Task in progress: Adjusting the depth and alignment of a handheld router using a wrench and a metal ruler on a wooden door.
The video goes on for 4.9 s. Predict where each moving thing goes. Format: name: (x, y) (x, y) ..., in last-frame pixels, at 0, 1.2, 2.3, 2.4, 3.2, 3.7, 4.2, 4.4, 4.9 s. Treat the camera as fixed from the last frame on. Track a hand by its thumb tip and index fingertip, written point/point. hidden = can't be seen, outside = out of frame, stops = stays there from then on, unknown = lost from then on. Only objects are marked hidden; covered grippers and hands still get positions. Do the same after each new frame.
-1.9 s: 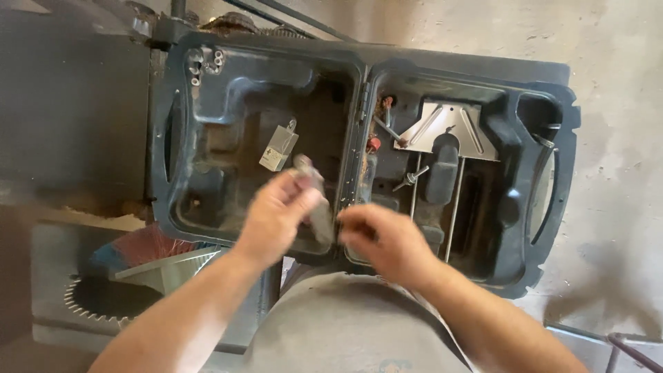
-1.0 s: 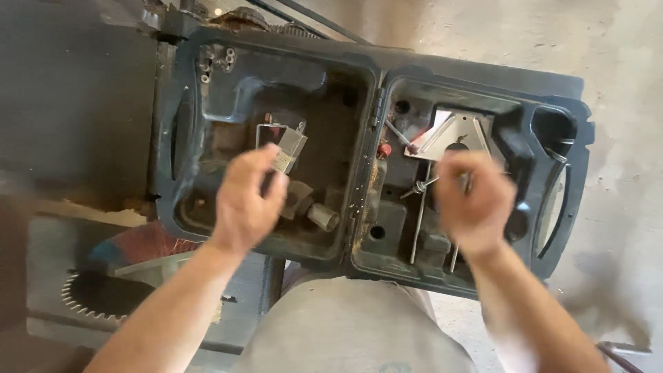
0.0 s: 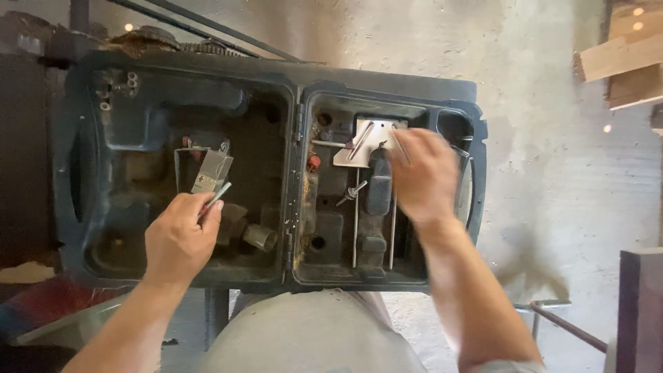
red router bit with silver shank: (215, 198) (224, 216) stops
dark straight router bit: (400, 148) (386, 209) (312, 270) (312, 270) hidden hidden hidden hidden hidden
left hand: (220, 206)/(213, 201) (289, 258)/(289, 228) (297, 288)/(301, 273) (297, 287)/(301, 273) (283, 278)/(287, 269) (266, 290)/(267, 291) (203, 333)/(212, 331) (184, 349)/(193, 347) outside
right hand: (390, 151)/(394, 132) (388, 211)/(385, 202) (317, 272)/(314, 269) (316, 273)/(313, 270) (332, 239)/(339, 234) (456, 151)/(457, 133) (441, 147)/(441, 149) (323, 168)/(326, 155) (132, 135)/(123, 118)

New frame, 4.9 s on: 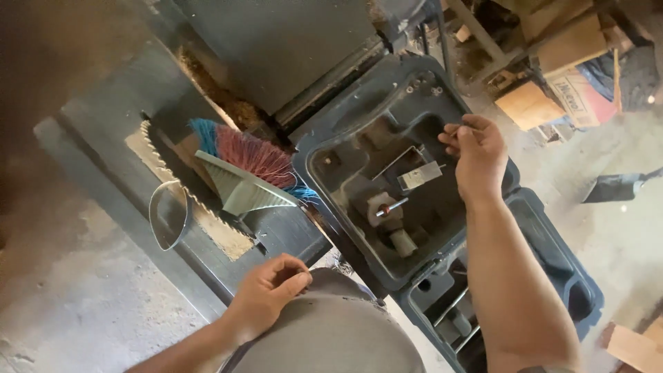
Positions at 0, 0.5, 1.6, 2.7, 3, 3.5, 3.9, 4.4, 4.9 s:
left hand: (306, 276)/(310, 280) (301, 274)/(306, 275) (305, 273)/(309, 273) outside outside outside outside outside outside
right hand: (466, 131)/(464, 117) (451, 87)/(450, 87) (460, 154)/(461, 140) outside outside outside outside outside outside

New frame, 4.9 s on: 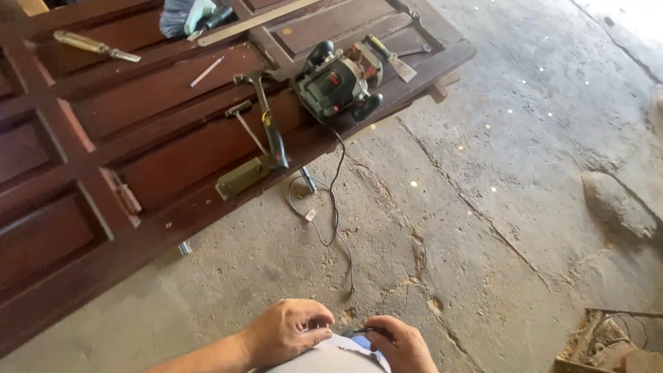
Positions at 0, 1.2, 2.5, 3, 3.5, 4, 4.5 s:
dark straight router bit: (365, 331) (433, 154) (382, 50) (373, 51) hidden hidden hidden
left hand: (332, 333)/(331, 326) (397, 165)/(394, 167) (378, 55)/(369, 42) (373, 68)/(363, 45) (368, 56)/(355, 44) stops
right hand: (369, 334)/(367, 325) (437, 153)/(430, 154) (386, 50)/(381, 50) (376, 51)/(371, 52) (370, 54)/(368, 56) stops

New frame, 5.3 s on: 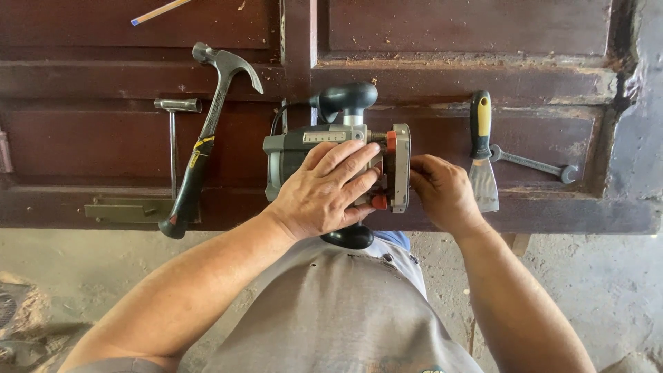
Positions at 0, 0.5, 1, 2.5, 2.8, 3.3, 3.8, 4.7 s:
putty knife with yellow and black handle: (481, 155) (481, 155) (481, 155) (479, 147) (480, 156) (330, 238) (205, 183) (49, 164)
handheld plunge router: (339, 167) (335, 168) (334, 167) (336, 173) (334, 176) (334, 181) (336, 173) (338, 173)
left hand: (375, 204)/(377, 169) (373, 205)/(376, 169) (373, 205)/(375, 170) (376, 208)/(380, 174) (373, 212)/(379, 177) (323, 246)/(342, 225) (180, 184)/(202, 176) (82, 183)/(56, 162)
right hand: (407, 173)/(405, 169) (412, 171)/(404, 164) (418, 181)/(412, 175) (458, 184)/(484, 162) (469, 184)/(484, 162) (351, 263)/(346, 249) (421, 174)/(417, 157) (403, 173)/(401, 171)

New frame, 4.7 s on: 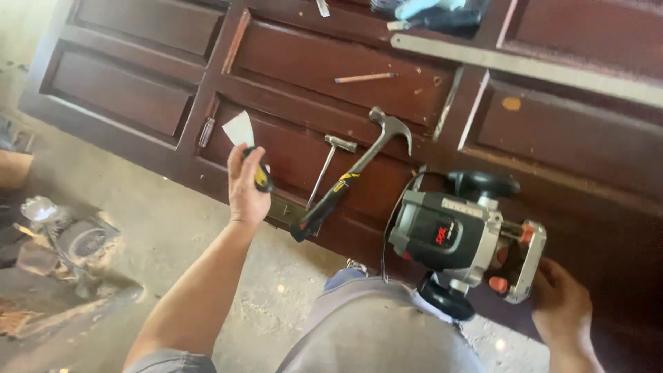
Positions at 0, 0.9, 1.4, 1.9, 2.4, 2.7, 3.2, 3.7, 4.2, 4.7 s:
putty knife with yellow and black handle: (250, 153) (268, 161) stops
handheld plunge router: (464, 240) (458, 243) (460, 241) (481, 253) (487, 253) (497, 253) (493, 252) (493, 255) stops
left hand: (263, 174)/(262, 155) (270, 178)/(272, 162) (285, 189)/(281, 170) (457, 288)/(467, 256) (491, 298)/(515, 267) (497, 298)/(517, 278) (501, 295)/(506, 281) (502, 296)/(507, 284) (497, 295)/(505, 283) (494, 295)/(501, 285)
right hand: (532, 264)/(524, 262) (516, 271)/(509, 269) (526, 265)/(518, 261) (536, 268)/(525, 266) (544, 267)/(532, 277) (551, 269)/(535, 281) (537, 269)/(541, 265) (535, 269)/(529, 264) (543, 269)/(531, 278) (539, 271)/(530, 286)

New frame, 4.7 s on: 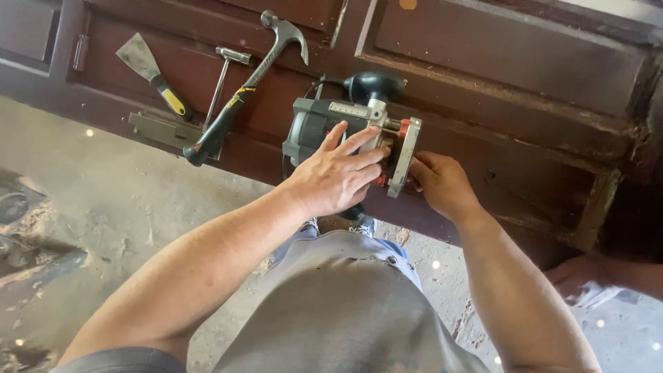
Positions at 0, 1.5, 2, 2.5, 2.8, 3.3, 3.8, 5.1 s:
handheld plunge router: (352, 145) (342, 140) (323, 149) stops
left hand: (367, 187)/(372, 175) (369, 196)/(382, 166) (228, 259)/(233, 243) (245, 342)/(234, 335) outside/(270, 362) outside/(201, 369) (238, 345)/(236, 335) (70, 266)/(73, 264)

